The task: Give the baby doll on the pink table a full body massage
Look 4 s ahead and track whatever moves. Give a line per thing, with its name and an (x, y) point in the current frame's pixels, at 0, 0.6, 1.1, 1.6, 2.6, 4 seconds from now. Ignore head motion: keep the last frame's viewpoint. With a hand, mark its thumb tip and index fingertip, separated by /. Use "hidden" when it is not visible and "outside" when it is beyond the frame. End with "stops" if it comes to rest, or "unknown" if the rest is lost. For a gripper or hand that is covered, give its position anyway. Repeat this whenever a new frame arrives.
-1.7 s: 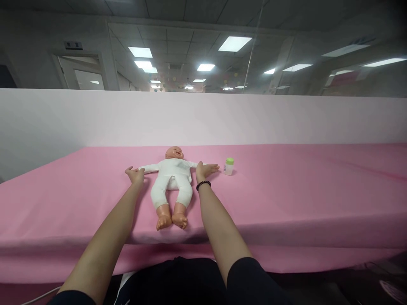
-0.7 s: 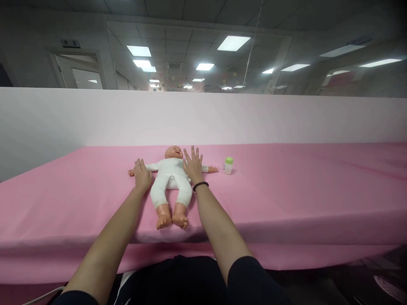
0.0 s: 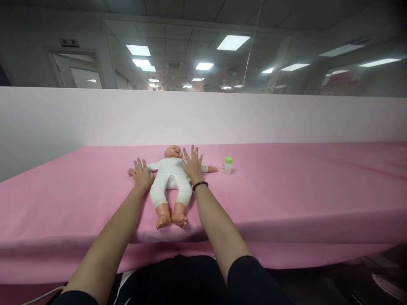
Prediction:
left hand: (151, 172)/(144, 160) (155, 158)/(154, 163) (157, 163)/(157, 165) (157, 163)/(157, 165) (153, 160)/(155, 161) (156, 165)/(156, 163)
right hand: (184, 161)/(184, 148) (165, 167)/(158, 162) stops

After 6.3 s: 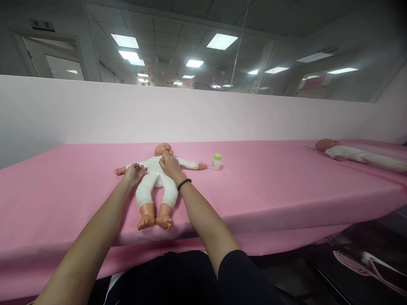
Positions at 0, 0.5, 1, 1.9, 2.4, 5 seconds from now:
left hand: (136, 160)/(140, 161) (136, 160)/(138, 161) (120, 160)/(124, 163) (126, 173)/(117, 166) (128, 172)/(118, 167) (161, 144)/(159, 144)
right hand: (162, 159)/(161, 160) (173, 154)/(172, 159) (194, 162)/(199, 161) (196, 159)/(200, 161) (196, 159)/(198, 161) (172, 145)/(171, 149)

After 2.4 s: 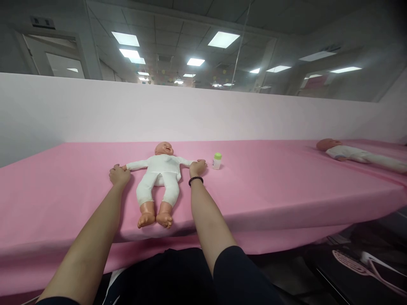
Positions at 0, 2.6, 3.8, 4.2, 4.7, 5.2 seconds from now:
left hand: (128, 171)/(119, 165) (161, 143)/(160, 142) stops
right hand: (196, 158)/(198, 160) (172, 143)/(172, 147) (166, 143)/(167, 143) stops

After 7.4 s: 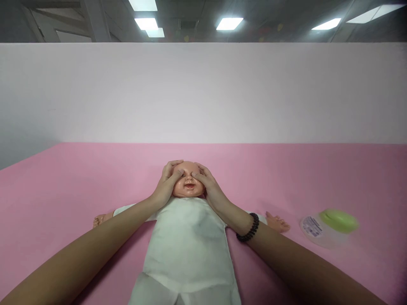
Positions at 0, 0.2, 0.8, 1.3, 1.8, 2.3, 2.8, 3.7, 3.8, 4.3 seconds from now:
left hand: (182, 169)/(182, 163) (185, 170)/(182, 163) (177, 167)/(181, 163) (184, 171)/(181, 163) (177, 168)/(181, 163) (184, 169)/(181, 163) (185, 170)/(182, 163) (177, 167)/(182, 163) (177, 167)/(181, 163) (190, 193)/(181, 163)
right hand: (193, 172)/(194, 164) (193, 172)/(194, 164) (196, 169)/(194, 165) (192, 171)/(193, 164) (195, 169)/(194, 165) (193, 171)/(194, 164) (193, 170)/(193, 164) (199, 169)/(196, 165) (199, 170)/(196, 164) (189, 194)/(193, 159)

